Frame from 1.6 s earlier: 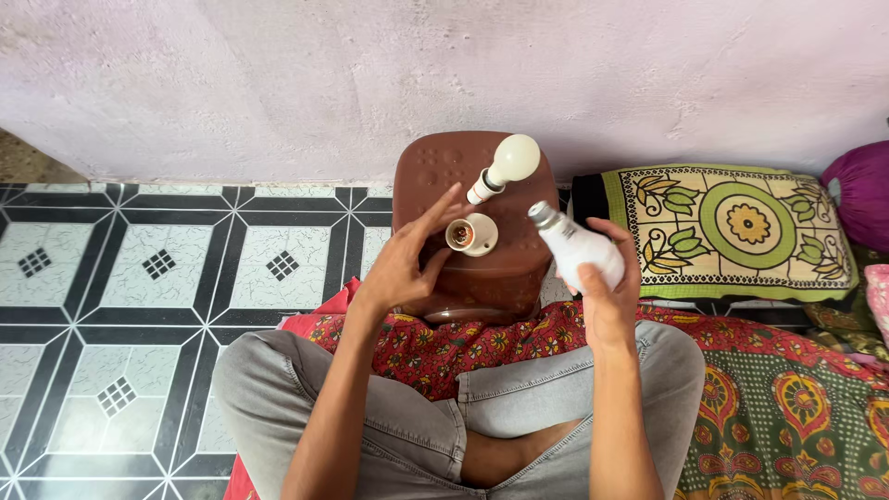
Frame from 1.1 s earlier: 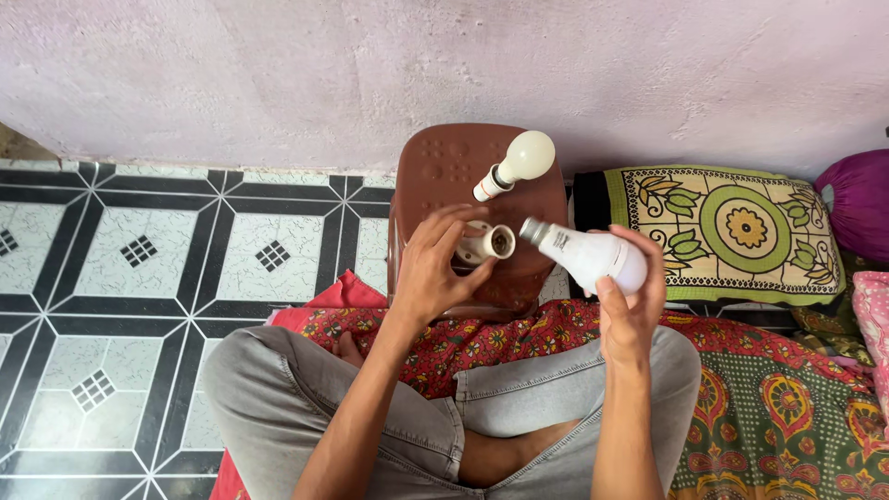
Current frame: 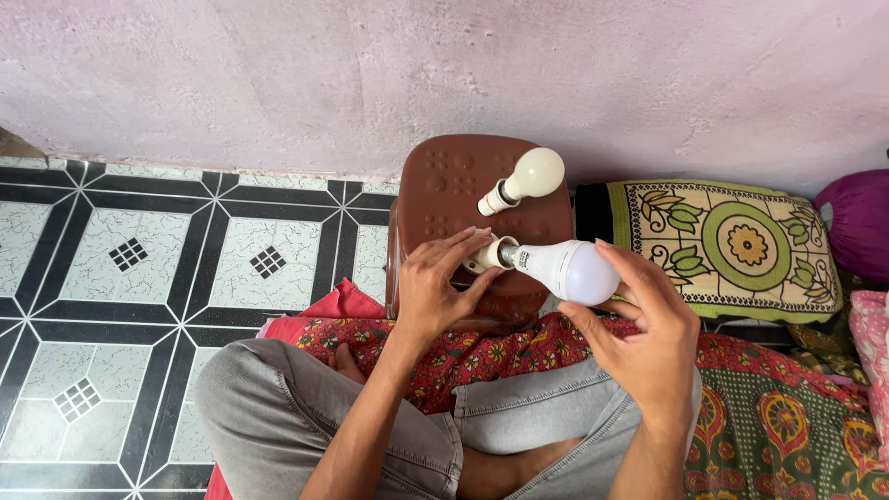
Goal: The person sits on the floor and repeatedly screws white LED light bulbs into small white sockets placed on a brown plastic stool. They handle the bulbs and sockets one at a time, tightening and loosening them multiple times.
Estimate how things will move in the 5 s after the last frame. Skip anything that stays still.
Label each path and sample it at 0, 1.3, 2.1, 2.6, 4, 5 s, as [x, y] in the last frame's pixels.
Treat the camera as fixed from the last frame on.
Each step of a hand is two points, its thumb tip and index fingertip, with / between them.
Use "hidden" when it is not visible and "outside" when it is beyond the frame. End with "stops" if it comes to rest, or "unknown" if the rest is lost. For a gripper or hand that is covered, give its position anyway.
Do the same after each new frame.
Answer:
large white LED bulb: [567, 269] [563, 261] [557, 255] [560, 255] [660, 254] [568, 286]
left hand: [497, 268]/[488, 233] [494, 270]/[488, 232] [512, 275]/[476, 226] [500, 270]/[488, 236] [508, 275]/[485, 220] [580, 313]/[555, 300]
right hand: [565, 301]/[601, 241] [547, 295]/[594, 226] [536, 283]/[593, 228] [536, 281]/[590, 224] [648, 259]/[690, 239] [627, 265]/[632, 251]

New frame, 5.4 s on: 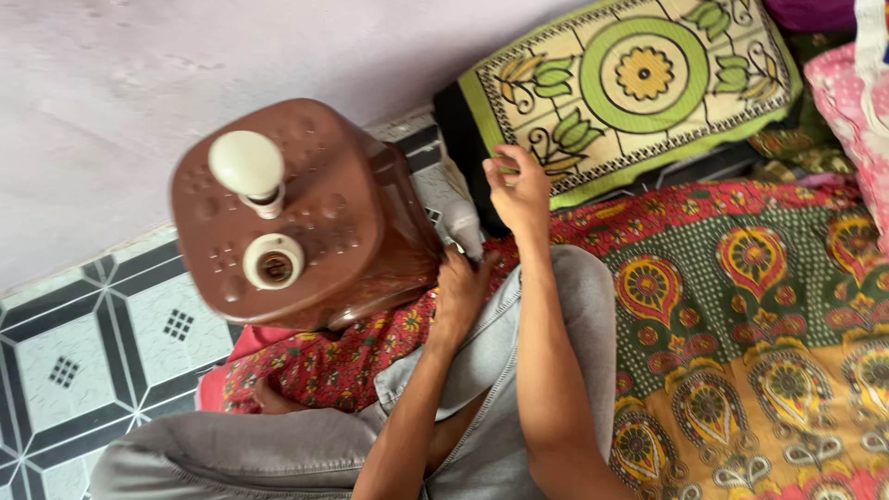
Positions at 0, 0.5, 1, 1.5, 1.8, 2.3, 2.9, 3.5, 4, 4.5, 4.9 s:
large white LED bulb: [464, 226] [403, 250] stops
cream frosted bulb: [247, 165] [247, 165] [247, 165] [196, 185] [211, 190] [287, 152] [293, 250] [301, 235] [270, 264] [279, 264] [264, 268]
small straight white socket: [265, 203] [265, 203] [265, 203] [249, 210] [245, 213] stops
left hand: [495, 257]/[461, 253] [272, 353]/[269, 326] [268, 230]/[237, 182] [246, 224]/[232, 202] [245, 230]/[225, 198] [249, 230]/[212, 185] [269, 292]/[244, 249] [275, 283]/[256, 244] stops
right hand: [488, 164]/[497, 149] [428, 176]/[432, 153] [317, 220]/[315, 177] [181, 220]/[149, 162] [201, 224]/[172, 172] [264, 186]/[292, 118] [280, 283]/[294, 230] [302, 261]/[293, 235] [260, 299]/[258, 263] [266, 303]/[269, 264] [255, 313]/[237, 257]

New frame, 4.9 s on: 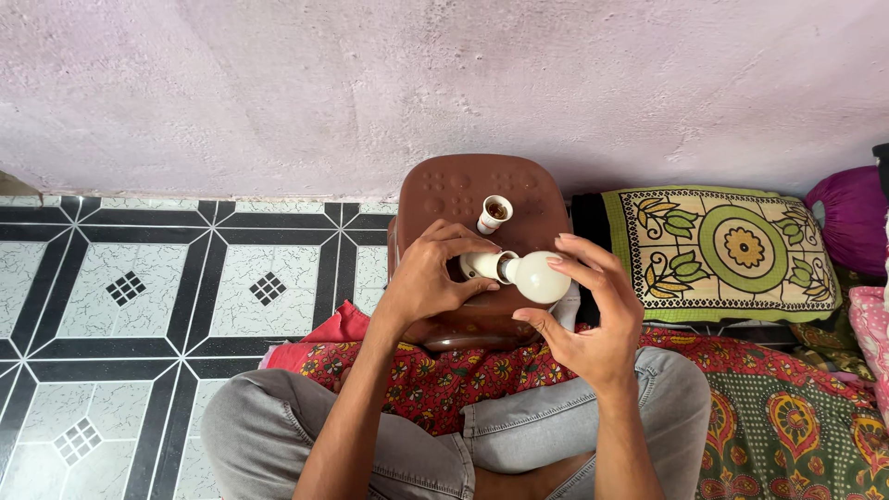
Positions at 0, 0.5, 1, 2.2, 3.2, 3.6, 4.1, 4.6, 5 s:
cream frosted bulb: [538, 276] [541, 268] [541, 256] [552, 256] [555, 242] stops
angled socket with round base: [486, 265] [485, 263] [490, 259] [500, 258] stops
left hand: [493, 287]/[496, 251] [495, 289]/[494, 248] [505, 287]/[496, 243] [510, 287]/[505, 241] [509, 276]/[499, 239] [514, 277]/[501, 236] [506, 277]/[497, 242] stops
right hand: [516, 310]/[557, 261] [529, 291]/[556, 261] [549, 278]/[552, 251] [535, 279]/[571, 236] [541, 284]/[592, 226] [550, 280]/[602, 224] stops

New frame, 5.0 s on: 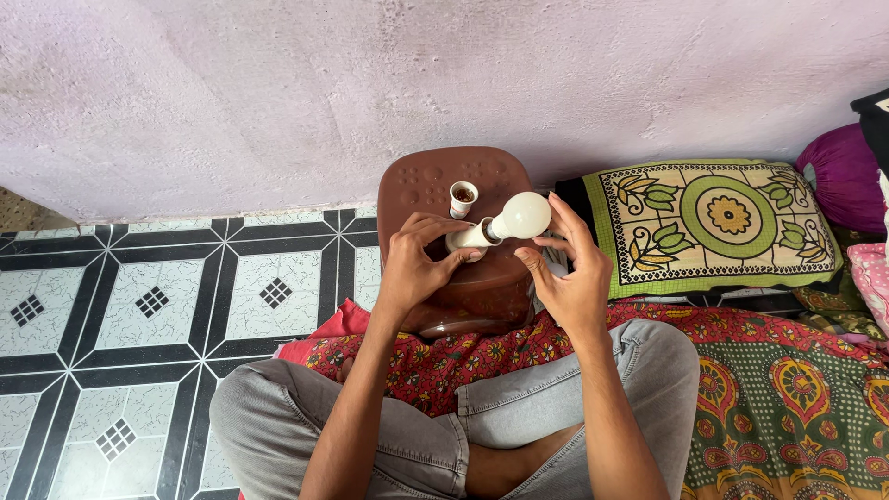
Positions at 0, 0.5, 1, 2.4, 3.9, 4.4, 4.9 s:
large white LED bulb: [553, 265] hidden hidden [605, 306] [516, 256] [550, 217] [517, 216]
cream frosted bulb: [522, 217] [518, 221] [518, 222] [591, 271] hidden [551, 296] [551, 296]
left hand: [478, 256]/[467, 225] [474, 255]/[465, 228] [474, 253]/[466, 228] [598, 331]/[592, 286] [498, 279]/[516, 236] [475, 255]/[454, 214] [468, 254]/[455, 223]
right hand: [515, 247]/[553, 195] [504, 239]/[531, 194] [517, 240]/[525, 202] [584, 272]/[606, 255] [510, 292]/[559, 236] [545, 239]/[595, 187] [516, 244]/[550, 181]

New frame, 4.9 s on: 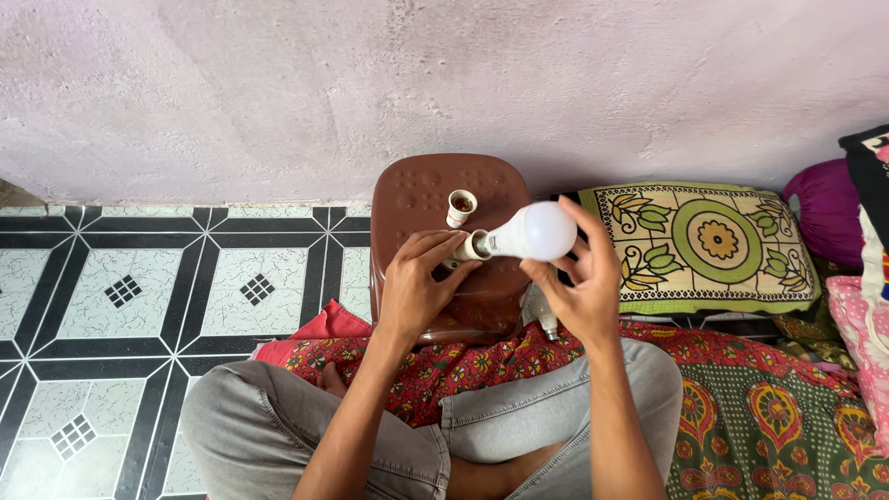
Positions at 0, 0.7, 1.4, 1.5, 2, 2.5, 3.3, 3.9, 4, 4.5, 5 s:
large white LED bulb: [532, 233] [520, 245] [516, 235] [516, 240] [513, 239] [517, 231] [588, 258] [604, 300] [606, 297] [590, 283] [543, 292]
cream frosted bulb: [539, 307] [539, 307] [539, 307] [539, 307] [539, 307] [539, 307] [539, 307] [539, 307] [539, 307] [541, 326] [545, 353]
left hand: [473, 265]/[463, 233] [469, 262]/[458, 231] [467, 262]/[458, 230] [467, 263]/[458, 230] [467, 262]/[460, 229] [468, 260]/[461, 226] [471, 263]/[458, 227] [576, 350]/[576, 319] [570, 334]/[566, 299] [581, 331]/[577, 298] [576, 373]/[577, 339]
right hand: [525, 260]/[563, 200] [513, 268]/[542, 208] [510, 273]/[543, 206] [507, 274]/[543, 208] [493, 267]/[535, 223] [503, 251]/[538, 193] [613, 278]/[640, 245] [626, 281]/[613, 275] [622, 277]/[626, 272] [589, 282]/[621, 266] [554, 307]/[564, 283]

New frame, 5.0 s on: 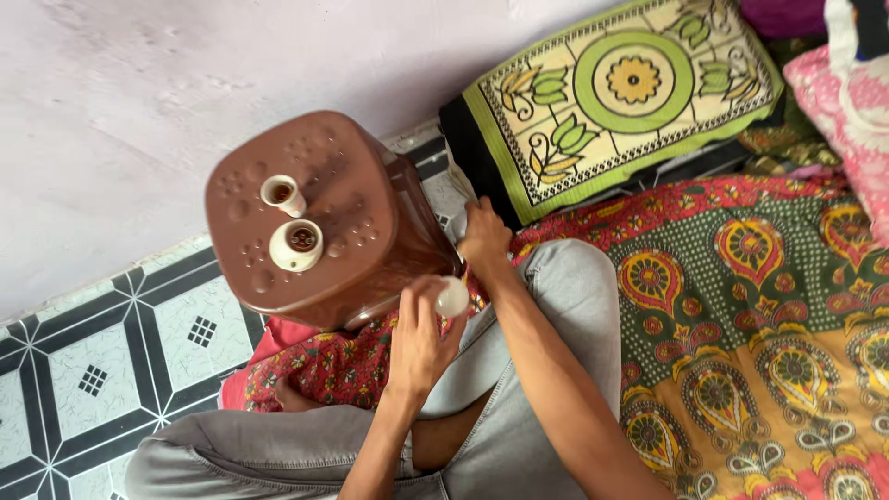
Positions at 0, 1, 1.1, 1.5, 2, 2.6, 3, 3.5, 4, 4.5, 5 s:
large white LED bulb: [460, 226] [412, 249] [404, 253] [368, 270] [368, 270] [368, 270] [368, 270] [368, 270] [368, 270] [368, 270] hidden
cream frosted bulb: [450, 297] [289, 144] [283, 152] [281, 177] [278, 188] [259, 186] [263, 191] [275, 185] [351, 204] [341, 223] [348, 221]
small straight white socket: [283, 194] [283, 194] [283, 194] [277, 207] [276, 217] [260, 218] [253, 223] [244, 225] [241, 218] stops
left hand: [464, 312]/[444, 282] [206, 243]/[171, 180] [215, 239]/[194, 180] [262, 229]/[243, 193] [264, 233]/[245, 200] [263, 232]/[245, 202] [262, 235]/[242, 208] [264, 239]/[239, 202] [252, 264]/[236, 230] [280, 280]/[261, 241] [279, 275]/[264, 242]
right hand: [468, 239]/[468, 211] [229, 187]/[245, 126] [222, 185]/[235, 133] [214, 218]/[204, 165] [213, 220]/[172, 182] [202, 233]/[152, 165] [216, 210]/[161, 201] [240, 201]/[180, 189] [300, 240]/[286, 193] [293, 260]/[261, 229] [300, 256]/[272, 216]

